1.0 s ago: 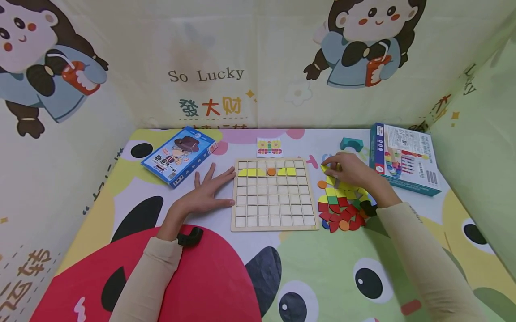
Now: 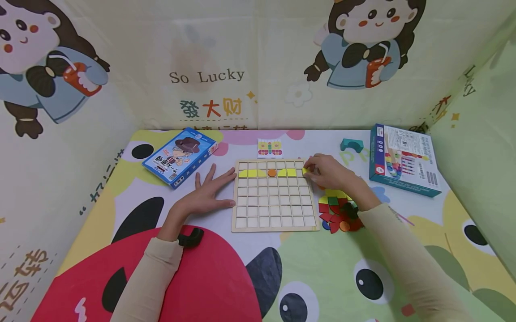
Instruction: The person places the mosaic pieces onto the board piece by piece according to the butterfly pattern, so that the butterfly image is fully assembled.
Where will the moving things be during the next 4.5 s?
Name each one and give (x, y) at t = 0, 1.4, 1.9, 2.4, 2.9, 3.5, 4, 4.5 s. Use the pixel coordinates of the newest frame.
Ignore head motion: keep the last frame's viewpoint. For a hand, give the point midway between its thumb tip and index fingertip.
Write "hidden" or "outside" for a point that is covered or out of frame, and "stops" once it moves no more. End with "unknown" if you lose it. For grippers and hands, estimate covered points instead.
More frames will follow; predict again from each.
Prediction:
yellow square mosaic tile: (331, 181) (331, 181) (331, 181) (330, 181) (330, 180) (311, 178) (274, 182) (249, 184)
right hand: (305, 174) (314, 177) (332, 185) (334, 186) (334, 186) (314, 183) (276, 185) (251, 186)

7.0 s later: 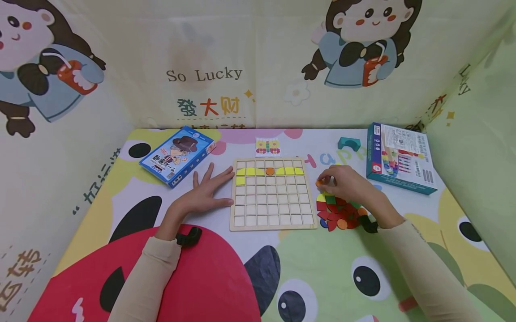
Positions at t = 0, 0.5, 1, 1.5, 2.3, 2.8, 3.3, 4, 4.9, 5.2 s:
orange round mosaic tile: (320, 183) (324, 180) (313, 179) (287, 179) (256, 178) (252, 178) stops
right hand: (319, 187) (319, 188) (313, 184) (287, 183) (252, 183) (248, 183) (260, 179) (325, 169) (340, 169) (339, 169)

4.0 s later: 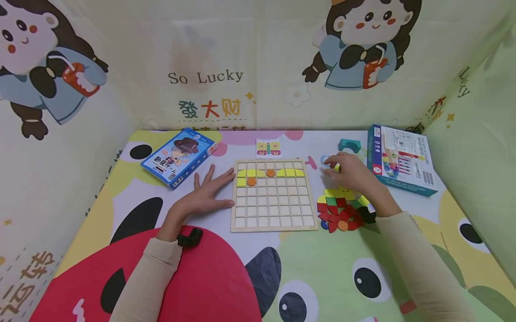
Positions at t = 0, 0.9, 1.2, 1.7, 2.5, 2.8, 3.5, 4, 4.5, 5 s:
yellow square mosaic tile: (338, 167) (337, 167) (337, 167) (315, 166) (266, 180) (262, 180) stops
right hand: (325, 170) (340, 171) (340, 171) (318, 169) (266, 183) (262, 184) (263, 185) (293, 184) (340, 181) (351, 184)

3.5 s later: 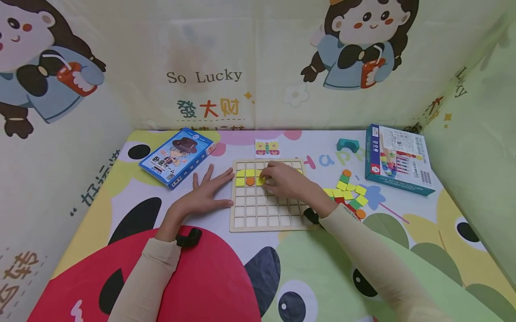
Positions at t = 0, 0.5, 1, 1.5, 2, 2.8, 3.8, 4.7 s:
green square mosaic tile: (344, 179) (344, 179) (344, 179) (344, 179) (342, 178) (333, 175) (296, 178) (271, 181)
right hand: (261, 185) (292, 183) (339, 180) (350, 183) (348, 183) (336, 180) (300, 182) (272, 184)

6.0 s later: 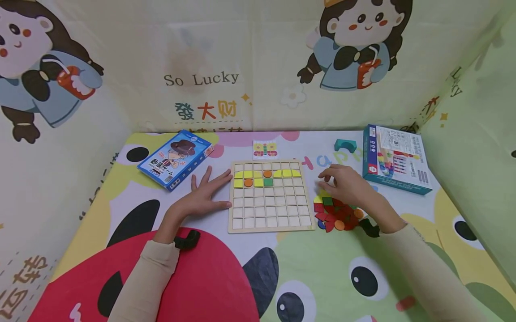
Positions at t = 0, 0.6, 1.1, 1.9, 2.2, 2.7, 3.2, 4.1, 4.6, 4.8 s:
yellow square mosaic tile: hidden (324, 193) (323, 190) (317, 184) (297, 181) (279, 181) stops
right hand: (320, 184) (330, 195) (328, 194) (321, 189) (301, 187) (281, 185) (280, 185) (328, 180) (341, 190) (341, 190)

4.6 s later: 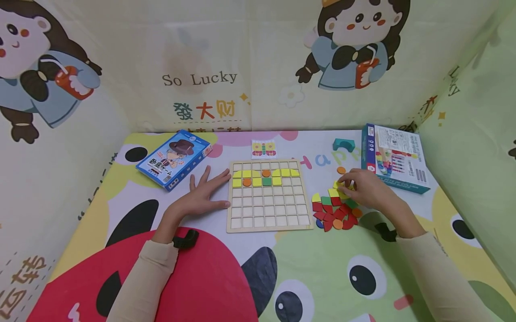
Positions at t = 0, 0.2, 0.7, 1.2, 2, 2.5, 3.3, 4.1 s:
yellow square mosaic tile: (338, 185) (336, 185) (333, 182) (325, 179) (308, 180) (309, 181) hidden hidden
orange round mosaic tile: (341, 170) (341, 170) (341, 170) hidden hidden (342, 169) (292, 177) (286, 181)
right hand: (339, 189) (339, 189) (337, 187) (329, 185) (313, 182) (341, 172) (290, 183) (286, 185)

